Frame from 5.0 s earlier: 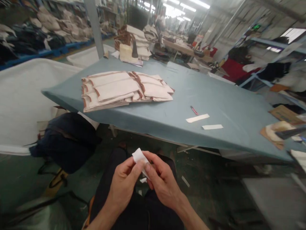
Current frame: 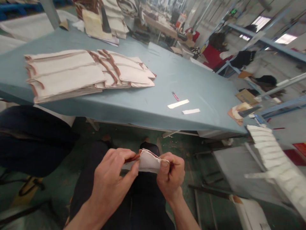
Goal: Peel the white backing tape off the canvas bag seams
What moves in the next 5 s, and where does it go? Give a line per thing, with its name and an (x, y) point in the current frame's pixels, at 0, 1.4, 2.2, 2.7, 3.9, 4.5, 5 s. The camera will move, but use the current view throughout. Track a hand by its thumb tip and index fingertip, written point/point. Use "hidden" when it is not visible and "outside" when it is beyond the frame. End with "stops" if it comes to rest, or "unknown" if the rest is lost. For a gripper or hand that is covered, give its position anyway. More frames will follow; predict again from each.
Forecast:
white canvas bag with brown lining: (143, 161) (121, 165) (121, 165) (118, 166) (119, 169) (113, 169) (118, 169)
white backing tape strip: hidden (141, 169) (139, 173) (135, 173) (134, 183) (123, 189) (136, 162)
left hand: (134, 160)/(136, 159) (132, 172)/(130, 180) (135, 170)/(130, 182) (128, 168)/(126, 183) (128, 169)/(131, 179) (127, 163)/(129, 176) (123, 160)/(128, 169)
right hand: (163, 160)/(162, 166) (130, 176)/(138, 162) (130, 170)/(136, 163) (128, 172)/(133, 164) (140, 166)/(139, 171) (132, 182)/(134, 190) (142, 146)/(140, 153)

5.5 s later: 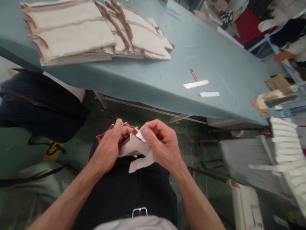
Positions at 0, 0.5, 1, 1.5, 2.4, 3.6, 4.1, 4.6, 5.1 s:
white canvas bag with brown lining: (128, 141) (126, 144) (128, 143) (125, 141) (127, 142) (125, 157) (124, 161) (125, 156) (131, 150)
white backing tape strip: (143, 157) (137, 142) (137, 144) (138, 149) (139, 156) (141, 175) (138, 172) (139, 167) (141, 156)
right hand: (141, 129)/(141, 135) (138, 132)/(136, 137) (139, 131)/(136, 135) (139, 134)/(136, 138) (135, 146)/(137, 149) (131, 161)/(139, 156) (131, 152)/(133, 156) (133, 163)/(136, 149) (150, 178)/(155, 177)

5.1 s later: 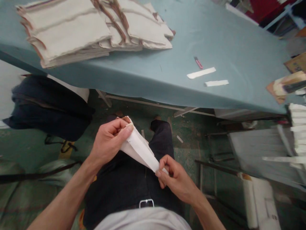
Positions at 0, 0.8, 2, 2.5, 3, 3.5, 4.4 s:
white canvas bag with brown lining: (133, 146) (132, 142) (137, 143) (138, 149) (135, 152) (137, 150) (145, 153)
white backing tape strip: (144, 151) hidden (153, 171) (151, 178) (152, 177) (154, 180) (157, 187)
right hand: (154, 172)/(160, 171) (123, 164)/(127, 134) (141, 142)/(146, 149) (143, 148)/(151, 157) (149, 150)/(144, 153) (151, 152)/(151, 158) (158, 161)/(155, 164)

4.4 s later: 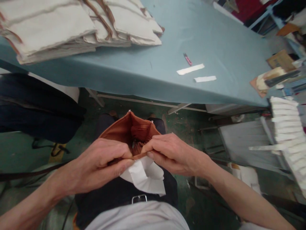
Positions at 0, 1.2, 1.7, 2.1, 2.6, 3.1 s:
white canvas bag with brown lining: (133, 148) (133, 148) (134, 147) (136, 135) (145, 115) (142, 140)
white backing tape strip: (145, 179) (143, 180) (144, 179) (140, 157) (109, 134) (95, 160)
left hand: (130, 158)/(120, 171) (135, 156)/(119, 170) (132, 159)/(114, 172) (120, 131)/(108, 145) (113, 92)/(120, 96) (139, 110)/(140, 122)
right hand: (145, 154)/(143, 158) (141, 156)/(144, 161) (145, 152)/(149, 152) (150, 131)/(149, 132) (170, 105)/(180, 117) (156, 110)/(165, 119)

